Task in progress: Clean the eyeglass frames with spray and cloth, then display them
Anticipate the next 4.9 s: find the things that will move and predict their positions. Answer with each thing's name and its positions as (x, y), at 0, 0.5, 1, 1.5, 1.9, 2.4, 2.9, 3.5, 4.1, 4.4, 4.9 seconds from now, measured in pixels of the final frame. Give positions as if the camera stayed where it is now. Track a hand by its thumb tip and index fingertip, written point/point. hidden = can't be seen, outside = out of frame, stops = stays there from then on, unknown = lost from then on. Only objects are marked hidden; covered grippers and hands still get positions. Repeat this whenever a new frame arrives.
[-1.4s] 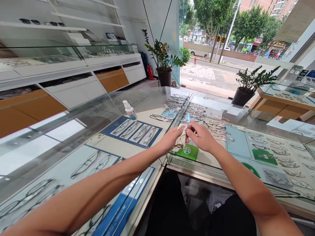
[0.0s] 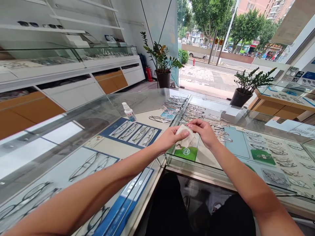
white cleaning cloth: (185, 136) (186, 137) (187, 138) (187, 139) (186, 137) (181, 143) (182, 136) stops
thin rose-gold eyeglasses: (190, 132) (191, 132) (192, 133) (192, 134) (191, 133) (189, 128) stops
left hand: (191, 132)/(189, 134) (191, 136)/(191, 133) (193, 138)/(193, 135) (191, 132)/(191, 135) (189, 127)/(191, 136) (186, 125)/(174, 137) (184, 128)/(183, 127) (186, 123)/(183, 126) (185, 122)/(182, 127) (186, 124)/(182, 129) (185, 123)/(182, 125)
right hand: (187, 125)/(190, 126) (188, 125)/(190, 125) (188, 125)/(189, 126) (185, 128)/(188, 129) (188, 126)/(191, 128) (194, 124)/(196, 128) (193, 124)/(195, 127) (192, 123)/(194, 127) (192, 122)/(194, 126) (189, 125)/(192, 129) (188, 125)/(192, 129)

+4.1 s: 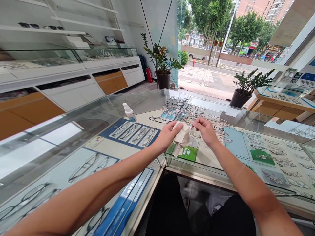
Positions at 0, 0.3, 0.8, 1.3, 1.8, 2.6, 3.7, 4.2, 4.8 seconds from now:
white cleaning cloth: (183, 135) (182, 135) (183, 134) (181, 130) (180, 129) (179, 129) (180, 133) stops
thin rose-gold eyeglasses: (190, 127) (189, 128) (189, 128) (188, 131) (187, 132) stops
left hand: (185, 123)/(182, 128) (186, 124)/(182, 129) (185, 123)/(182, 126) (186, 122)/(180, 124) (183, 121)/(179, 123) (183, 121)/(178, 124) (188, 129)/(181, 129) stops
right hand: (192, 122)/(194, 126) (189, 125)/(192, 129) (188, 125)/(192, 130) (189, 126)/(192, 130) (189, 129)/(191, 132) (187, 132)/(190, 135) stops

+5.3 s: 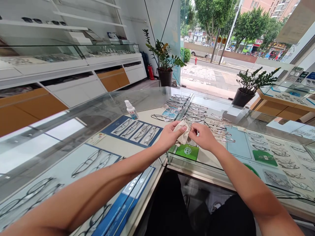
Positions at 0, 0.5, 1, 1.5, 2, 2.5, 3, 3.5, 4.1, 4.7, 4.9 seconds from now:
thin rose-gold eyeglasses: (188, 133) (188, 133) (188, 134) (188, 134) (189, 134) (188, 135) (188, 134) (189, 135) (188, 133) (191, 131) (193, 128)
left hand: (189, 127)/(185, 127) (190, 130)/(184, 127) (190, 128)/(183, 128) (191, 129)/(183, 129) (190, 129)/(182, 130) (190, 129)/(182, 130) (190, 129)/(182, 131) (189, 128)/(182, 129) (187, 122)/(182, 125) (180, 117)/(181, 126) (180, 116)/(181, 127)
right hand: (189, 133)/(195, 135) (189, 133)/(194, 136) (185, 134)/(193, 137) (186, 134)/(192, 137) (180, 136)/(190, 138) (181, 136)/(190, 138) (185, 136)/(189, 139) (184, 137)/(189, 138) (184, 132)/(190, 135) (189, 127)/(192, 130) (194, 121)/(196, 124)

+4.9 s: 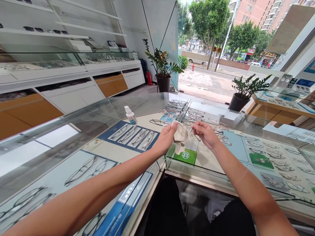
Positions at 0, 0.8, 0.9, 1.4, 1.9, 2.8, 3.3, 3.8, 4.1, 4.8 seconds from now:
white cleaning cloth: (180, 136) (184, 142) (184, 142) (181, 142) (181, 140) (182, 136) (181, 135) (181, 136) (180, 136) (190, 139)
thin rose-gold eyeglasses: (191, 132) (190, 135) (190, 135) (188, 130) (187, 130) (188, 134) (188, 135) (186, 134) (193, 127) (197, 128)
left hand: (178, 121)/(179, 131) (190, 132)/(190, 140) (190, 132)/(190, 141) (187, 128)/(190, 135) (187, 129)/(186, 136) (190, 131)/(189, 131) (190, 131)/(188, 131) (185, 125)/(184, 138) (178, 121)/(179, 127) (190, 132)/(196, 137)
right hand: (191, 125)/(193, 128) (190, 129)/(190, 129) (189, 130)/(189, 130) (189, 133)/(189, 130) (187, 132)/(187, 129) (189, 130)/(187, 129) (190, 129)/(187, 128) (188, 130)/(187, 129) (194, 122)/(194, 125) (196, 122)/(196, 127)

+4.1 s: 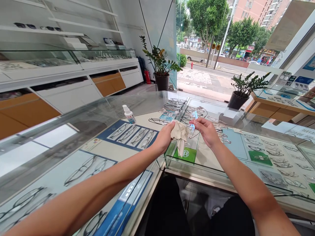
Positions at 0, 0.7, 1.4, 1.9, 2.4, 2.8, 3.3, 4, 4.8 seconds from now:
white cleaning cloth: (179, 134) (189, 137) (190, 148) stops
thin rose-gold eyeglasses: (192, 125) (196, 126) (193, 132) (183, 91) (172, 66) (178, 70) (182, 72) (185, 71) (180, 65)
left hand: (177, 119)/(178, 125) (190, 130)/(195, 135) (192, 134)/(191, 113) (177, 99)/(156, 70) (163, 79)/(134, 43) (174, 80)/(151, 51) (171, 79)/(153, 56) (174, 83)/(154, 62) (167, 75)/(142, 31)
right hand: (193, 120)/(194, 123) (196, 121)/(195, 125) (198, 132)/(200, 135) (216, 108)/(205, 86) (192, 89)/(200, 55) (199, 91)/(204, 64) (205, 87)/(209, 70) (207, 87)/(213, 64) (210, 85)/(210, 62)

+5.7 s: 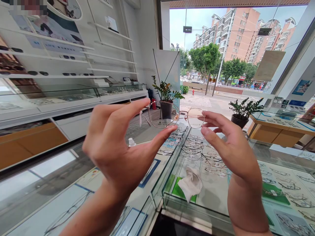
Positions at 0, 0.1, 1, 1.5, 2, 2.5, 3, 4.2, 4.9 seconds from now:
thin rose-gold eyeglasses: (178, 117) (178, 117) (176, 111) (176, 108) (175, 113) (176, 112) (175, 114) (176, 115) (179, 114)
left hand: (174, 126)/(152, 97) (174, 126)/(152, 97) (162, 119)/(151, 92) (166, 119)/(146, 91) (171, 123)/(145, 93) (168, 119)/(149, 95) (172, 121)/(155, 95) (171, 119)/(158, 99) (175, 117)/(182, 120)
right hand: (200, 127)/(199, 112) (199, 128)/(199, 112) (203, 128)/(201, 111) (204, 128)/(201, 110) (200, 127)/(199, 109) (199, 125)/(198, 108) (188, 125)/(190, 108) (211, 115)/(190, 105) (208, 115)/(205, 132)

